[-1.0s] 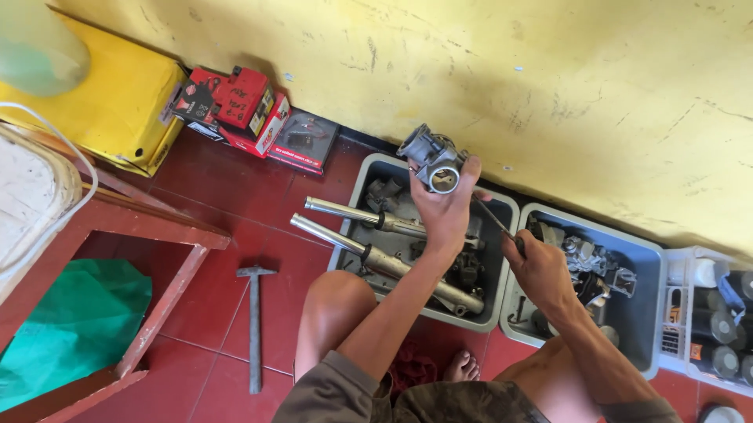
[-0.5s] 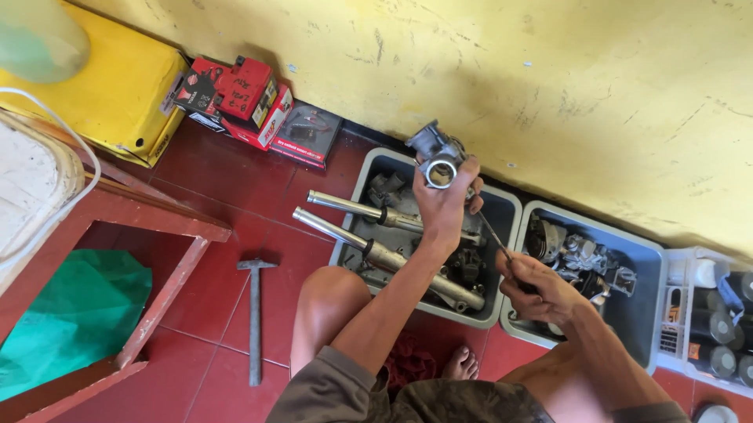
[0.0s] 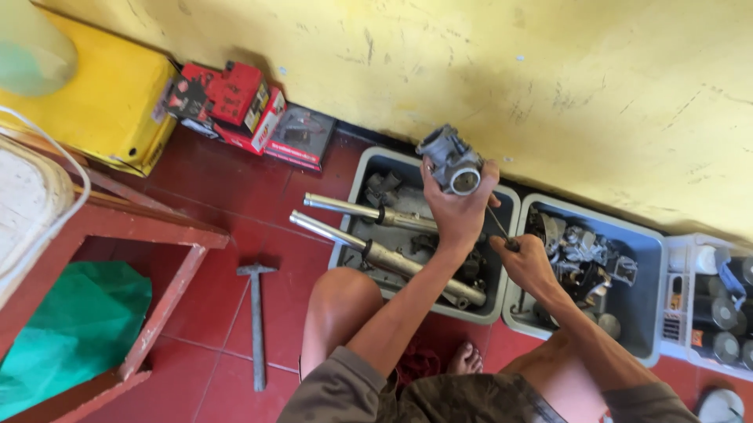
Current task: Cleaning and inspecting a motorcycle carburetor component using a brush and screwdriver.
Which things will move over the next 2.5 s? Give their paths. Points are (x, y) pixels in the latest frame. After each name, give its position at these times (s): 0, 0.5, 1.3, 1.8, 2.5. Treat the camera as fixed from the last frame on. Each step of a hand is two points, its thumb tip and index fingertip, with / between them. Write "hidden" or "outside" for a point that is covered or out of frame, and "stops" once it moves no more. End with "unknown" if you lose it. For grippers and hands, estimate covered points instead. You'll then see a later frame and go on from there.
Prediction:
silver metal carburetor: (452, 161) (440, 152) (433, 154) (418, 148) (453, 146)
black-handled screwdriver: (504, 233) (503, 226) (512, 209) (510, 209) (510, 219)
left hand: (493, 167)/(453, 146) (481, 156)/(449, 139) (479, 154)/(434, 139) (478, 145)/(421, 138) (422, 129)/(484, 117)
right hand: (492, 237)/(510, 268) (489, 246)/(517, 271) (523, 203)/(530, 237) (509, 219)/(527, 214) (510, 231)/(520, 238)

